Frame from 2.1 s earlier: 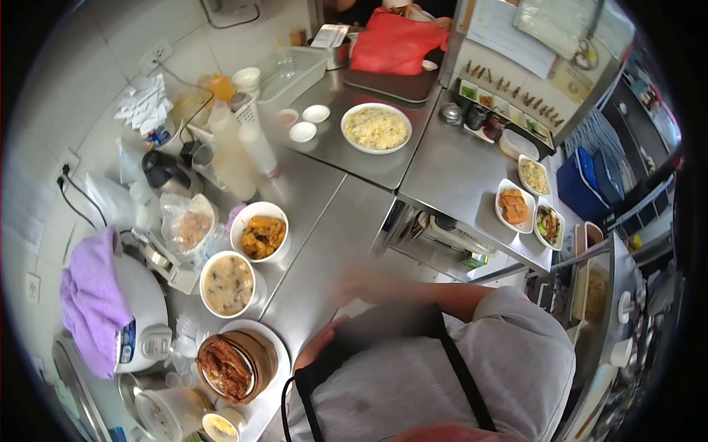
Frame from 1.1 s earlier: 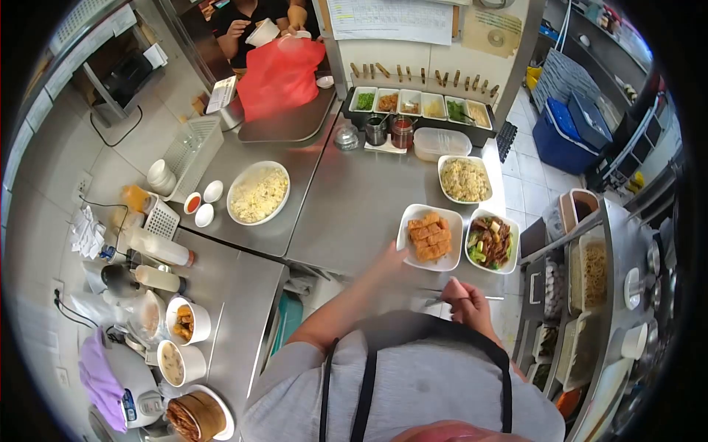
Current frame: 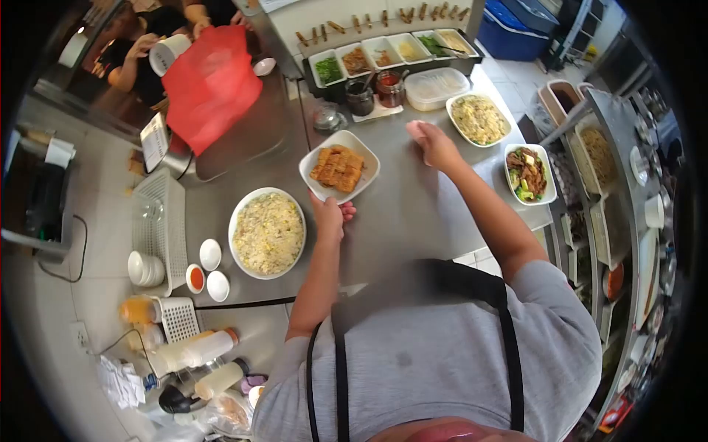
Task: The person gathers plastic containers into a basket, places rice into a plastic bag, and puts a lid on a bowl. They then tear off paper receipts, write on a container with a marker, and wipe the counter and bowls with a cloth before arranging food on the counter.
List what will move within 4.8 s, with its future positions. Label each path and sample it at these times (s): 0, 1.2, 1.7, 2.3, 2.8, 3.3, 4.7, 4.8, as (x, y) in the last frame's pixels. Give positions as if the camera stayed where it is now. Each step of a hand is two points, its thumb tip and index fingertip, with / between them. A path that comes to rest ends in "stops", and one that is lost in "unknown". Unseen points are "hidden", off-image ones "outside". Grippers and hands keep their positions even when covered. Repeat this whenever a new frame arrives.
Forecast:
pink cloth: (417, 130) (560, 175) (476, 172) (427, 179) (416, 176) (439, 166) (405, 190) (415, 196)
white square bowl of meat and greens: (529, 175) (525, 179) (423, 216) (382, 225) stops
left hand: (334, 201)/(318, 186) (517, 189)/(508, 179) (414, 252)/(393, 231) (366, 254)/(356, 235) (341, 220)/(344, 220) (340, 224)/(342, 223) (346, 228)/(347, 227) (343, 232)/(345, 232)
right hand: (426, 142)/(419, 131) (551, 174)/(545, 180) (470, 178)/(464, 161) (451, 178)/(454, 173) (417, 173)/(419, 166) (437, 153)/(441, 152) (392, 190)/(396, 186) (401, 193)/(404, 189)

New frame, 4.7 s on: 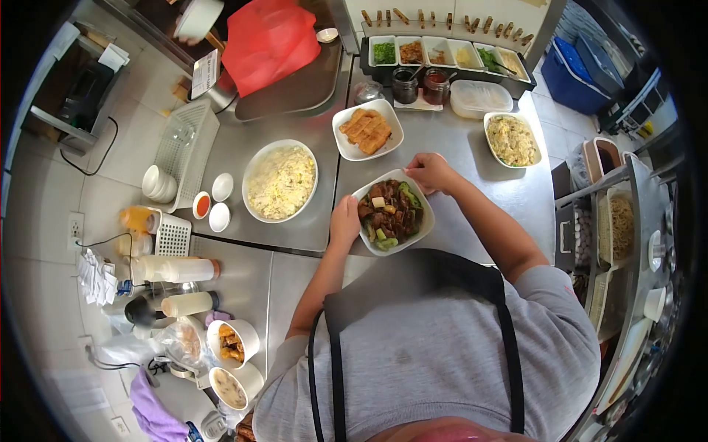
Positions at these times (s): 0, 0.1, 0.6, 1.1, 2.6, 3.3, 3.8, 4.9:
pink cloth: (417, 178) (425, 186) (384, 166) (429, 169) hidden (490, 218) (490, 218) hidden
white square bowl of meat and greens: (392, 212) (388, 210) (388, 210) (396, 213) (432, 160) (435, 155) stops
left hand: (352, 197)/(354, 197) (348, 199)/(351, 201) (345, 200)/(350, 206) (348, 194)/(354, 203) (420, 186)/(419, 189) (362, 314)/(377, 296) (242, 275)/(253, 276) (301, 410)/(296, 400)
right hand: (406, 176)/(412, 175) (414, 181)/(419, 180) (383, 164)/(388, 164) (420, 149)/(421, 148) (482, 220)/(485, 213) (380, 252)/(374, 241) (338, 191)/(340, 186) (334, 187)/(337, 184)

